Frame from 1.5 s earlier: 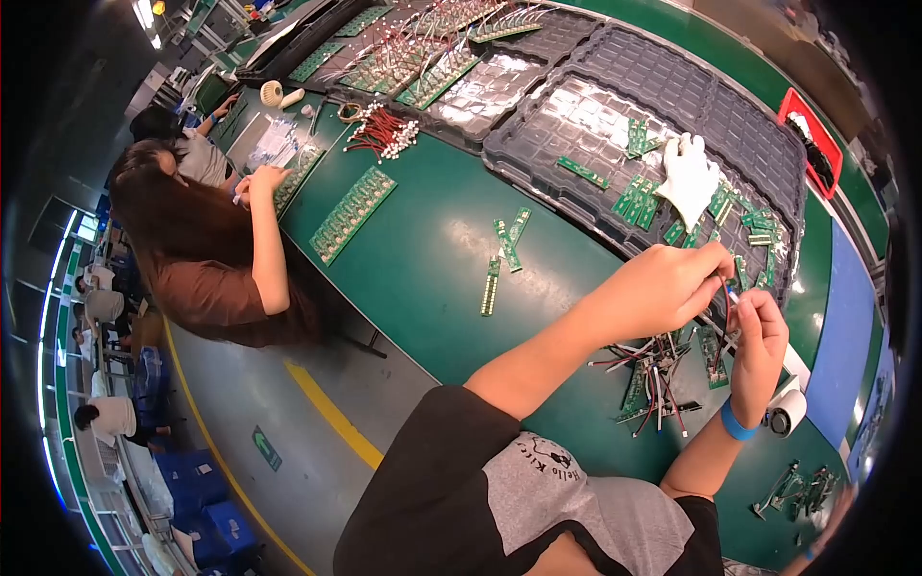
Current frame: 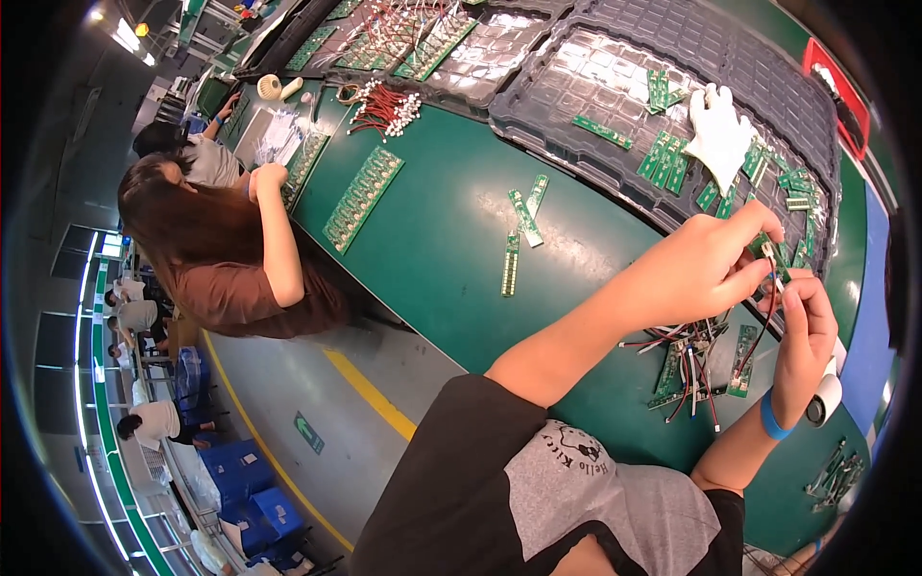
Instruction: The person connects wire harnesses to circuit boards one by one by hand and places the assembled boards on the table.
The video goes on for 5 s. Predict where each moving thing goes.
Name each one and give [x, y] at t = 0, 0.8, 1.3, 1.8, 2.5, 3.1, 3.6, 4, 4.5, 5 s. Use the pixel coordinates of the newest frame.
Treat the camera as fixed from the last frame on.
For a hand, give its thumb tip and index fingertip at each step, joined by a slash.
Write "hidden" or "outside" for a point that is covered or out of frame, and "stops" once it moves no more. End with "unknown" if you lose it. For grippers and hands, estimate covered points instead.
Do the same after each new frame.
narrow green circuit board: [771, 253] [745, 266] [719, 264] [714, 265] [709, 265] [710, 266] [818, 276] [849, 465] [830, 443] [830, 443]
green board with wire harness: [743, 360] [744, 359] [733, 381] [732, 385] [736, 372] [732, 373] [792, 375] [827, 490] [796, 468] [796, 468]
left hand: [761, 273]/[770, 236] [747, 269]/[765, 252] [738, 270]/[759, 255] [740, 271]/[759, 254] [742, 281]/[758, 260] [737, 275]/[745, 256] [626, 181]/[599, 188] [539, 164]/[512, 164] [535, 165]/[509, 164] [539, 176]/[513, 174]
right hand: [789, 291]/[782, 297] [770, 296]/[765, 302] [771, 308]/[767, 311] [769, 305]/[765, 307] [765, 302]/[760, 304] [757, 301]/[755, 302] [833, 318]/[827, 310] unknown

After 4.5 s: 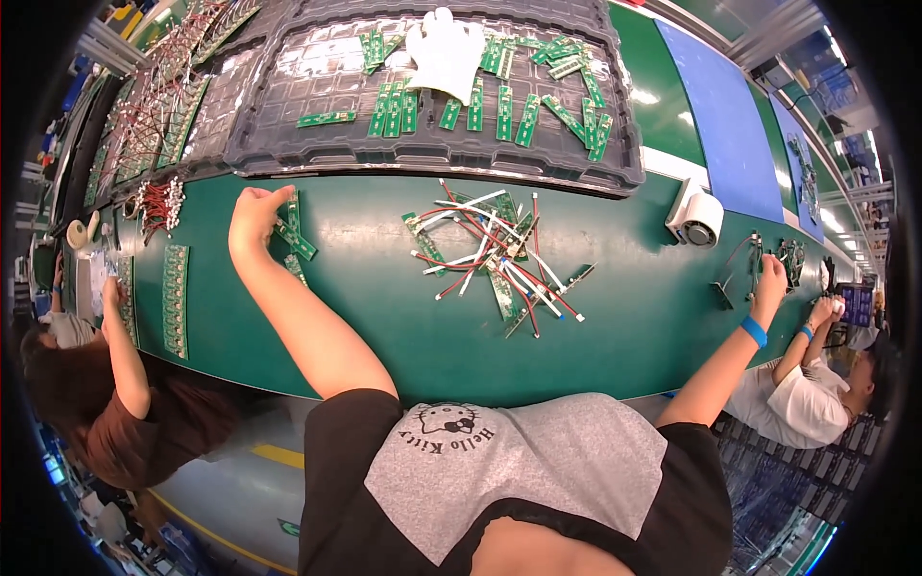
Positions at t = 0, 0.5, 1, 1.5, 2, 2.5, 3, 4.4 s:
narrow green circuit board: [294, 213] [294, 213] [294, 213] [294, 213] [310, 219] [284, 195] [305, 173] [524, 133]
green board with wire harness: [578, 276] [578, 276] hidden hidden hidden hidden [577, 292] [548, 227]
left hand: [291, 183]/[270, 196] [299, 192]/[278, 203] [310, 196]/[292, 203] [330, 198]/[308, 193] [327, 200]/[314, 194] [307, 167]/[287, 168] [306, 147]/[282, 147] [489, 173]/[495, 131]
right hand: [770, 256]/[767, 255] [554, 239]/[566, 239] [541, 232]/[553, 228] [561, 223]/[570, 224] [551, 227]/[562, 229] [537, 232]/[547, 229] [560, 233]/[569, 235] [514, 159]/[514, 174]

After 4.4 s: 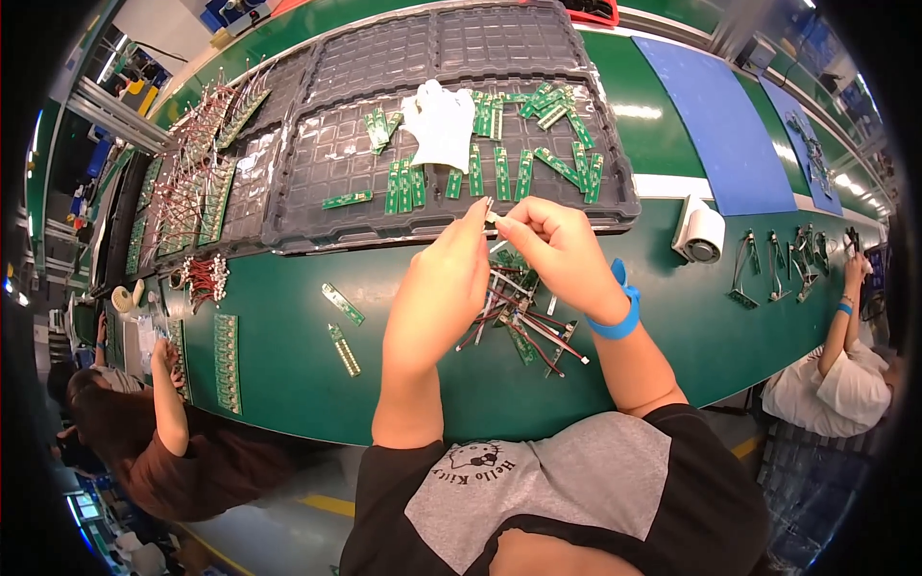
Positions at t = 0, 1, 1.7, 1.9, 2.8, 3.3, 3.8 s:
narrow green circuit board: [487, 216] [507, 239] [455, 203] [454, 205] [446, 216] [456, 225] [477, 229]
green board with wire harness: [536, 281] [551, 299] [524, 267] [516, 266] [529, 259] [532, 255] [550, 249]
left hand: [484, 240]/[483, 203] [500, 254]/[511, 223] [450, 227]/[461, 207] [444, 227]/[455, 208] [449, 229]/[443, 211] [448, 227]/[440, 203] [467, 233]/[463, 208]
right hand: [504, 223]/[508, 235] [522, 241]/[524, 258] [549, 237]/[525, 224] [526, 250]/[509, 234] [528, 231]/[506, 212] [554, 194]/[521, 179] [550, 205]/[543, 209]

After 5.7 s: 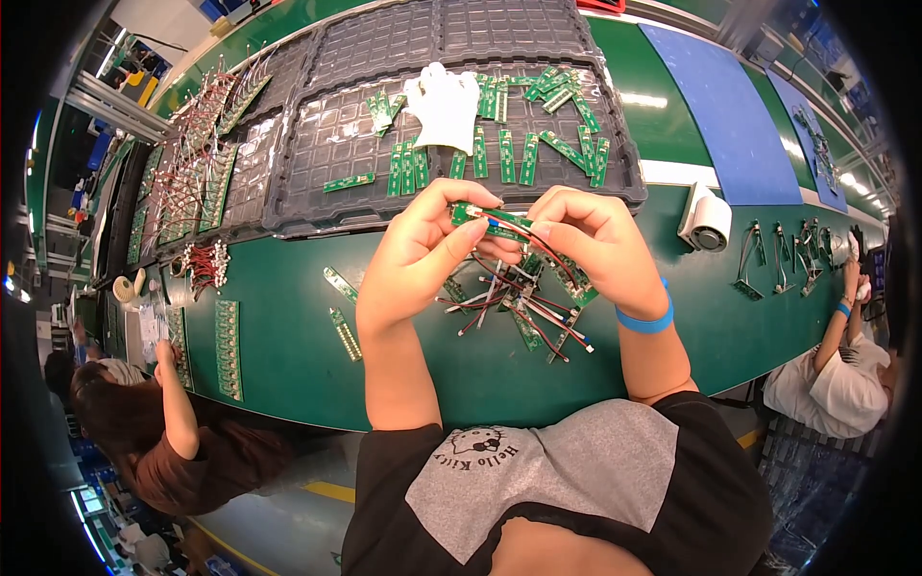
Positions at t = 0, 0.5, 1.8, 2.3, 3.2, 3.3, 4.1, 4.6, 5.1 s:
narrow green circuit board: [493, 220] [492, 220] [728, 291] stops
green board with wire harness: [571, 276] [571, 276] [732, 324] [747, 316] stops
narrow green circuit board: [349, 181] [349, 181] [349, 181] [358, 174] [374, 163] [390, 144] [502, 200] [536, 199] [542, 196]
green board with wire harness: hidden hidden [524, 272] [524, 272] [509, 268] [510, 270] [575, 217] [558, 237] [552, 233]
left hand: [481, 227]/[493, 201] [480, 225]/[492, 199] [346, 177]/[341, 157] [366, 184]/[349, 176] [372, 162]/[365, 155] [382, 147]/[371, 142] [505, 203]/[481, 172] [512, 205]/[524, 199] [528, 213]/[525, 192]
right hand: [538, 231]/[537, 239] [538, 230]/[534, 236] [741, 292]/[746, 286] [505, 253]/[512, 243] [487, 264]/[493, 254] [490, 260]/[496, 250] [565, 173]/[562, 194] [549, 209]/[533, 201] [543, 205]/[543, 212]

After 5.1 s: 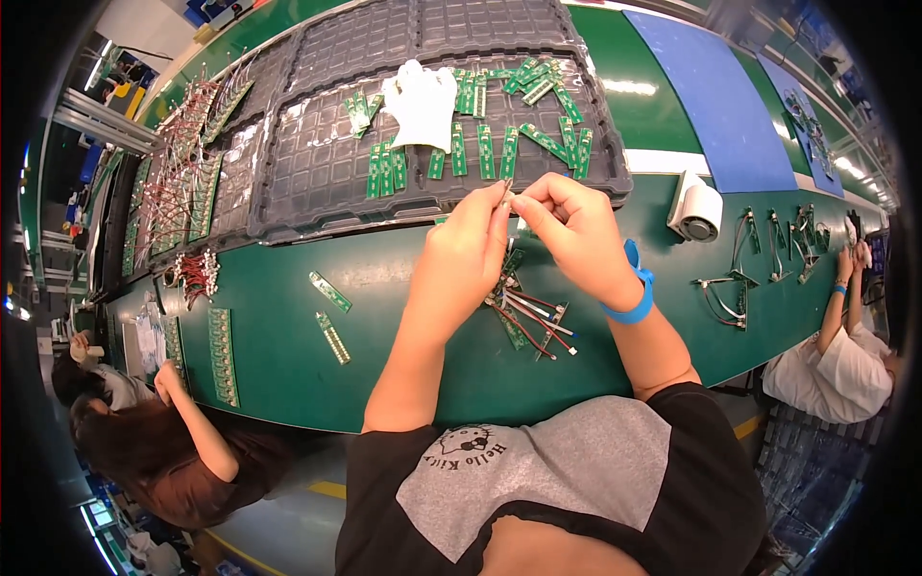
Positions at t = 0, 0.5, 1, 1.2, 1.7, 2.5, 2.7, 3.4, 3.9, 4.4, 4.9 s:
narrow green circuit board: [506, 197] [499, 215] [507, 202] [509, 202] [486, 185] [451, 176] [456, 175] [471, 202] [479, 197] stops
green board with wire harness: [530, 230] [534, 240] [535, 239] [544, 248] [541, 266] [521, 238] [519, 245] [527, 219] [541, 249] stops
left hand: [504, 210]/[501, 189] [506, 231]/[505, 202] [500, 217]/[510, 195] [504, 216]/[513, 197] [484, 202]/[493, 184] [451, 188]/[455, 163] [457, 188]/[461, 163] [480, 207]/[471, 189] [473, 198]/[467, 170] [468, 199]/[472, 174] [470, 201]/[475, 176]
right hand: [519, 202]/[520, 209] [521, 205]/[532, 220] [521, 204]/[529, 218] [522, 205]/[531, 218] [548, 194]/[537, 145] [523, 187]/[512, 194] [519, 195]/[508, 200] [530, 189]/[521, 196] [526, 214]/[524, 227] stops

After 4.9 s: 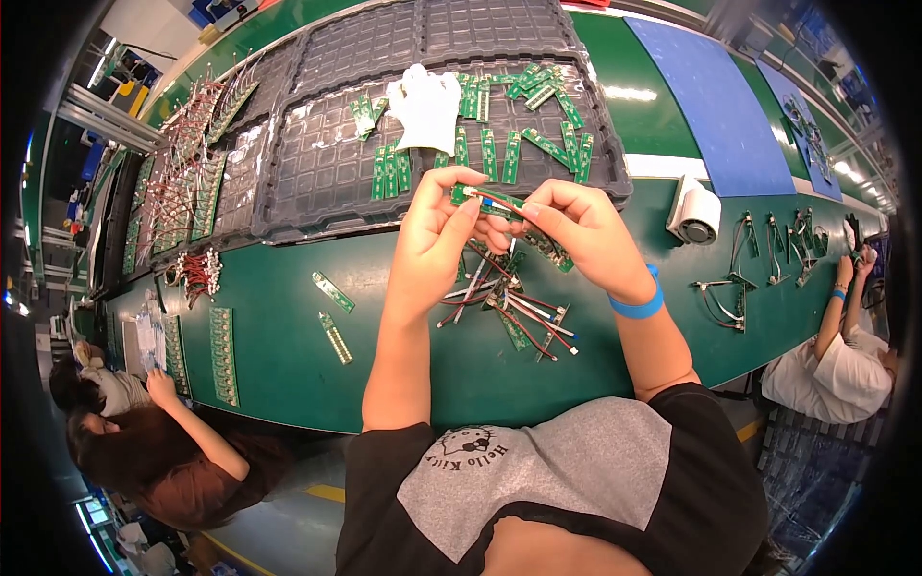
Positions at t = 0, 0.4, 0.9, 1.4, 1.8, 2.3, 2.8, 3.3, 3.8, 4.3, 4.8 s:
narrow green circuit board: [488, 200] [489, 204] [484, 215] [697, 228] [747, 248] stops
green board with wire harness: [547, 248] [546, 251] [546, 265] [698, 258] [731, 295] [729, 287] stops
narrow green circuit board: [333, 291] [333, 291] [333, 291] [333, 291] [333, 291] [344, 292] [334, 285] [369, 236] [442, 243] [494, 229] [511, 217]
green board with wire harness: hidden hidden hidden [449, 252] [449, 252] [449, 252] [449, 252] [459, 257] [499, 260] [520, 258] [532, 272]
left hand: [474, 202]/[480, 179] [485, 205]/[481, 181] [484, 211]/[473, 200] [299, 252]/[297, 273] [322, 256]/[311, 275] [345, 262]/[332, 280] [346, 250]/[327, 261] [405, 226]/[373, 221] [462, 215]/[458, 207] [499, 237]/[497, 222] [513, 237]/[506, 227]
right hand: [528, 210]/[524, 223] [523, 211]/[521, 226] [518, 227]/[523, 240] [706, 196]/[700, 211] [758, 234]/[768, 228] [513, 289]/[529, 279] [479, 270]/[458, 247] [474, 236]/[471, 228] [518, 253]/[501, 242] [523, 239]/[511, 234] [523, 232]/[525, 244]

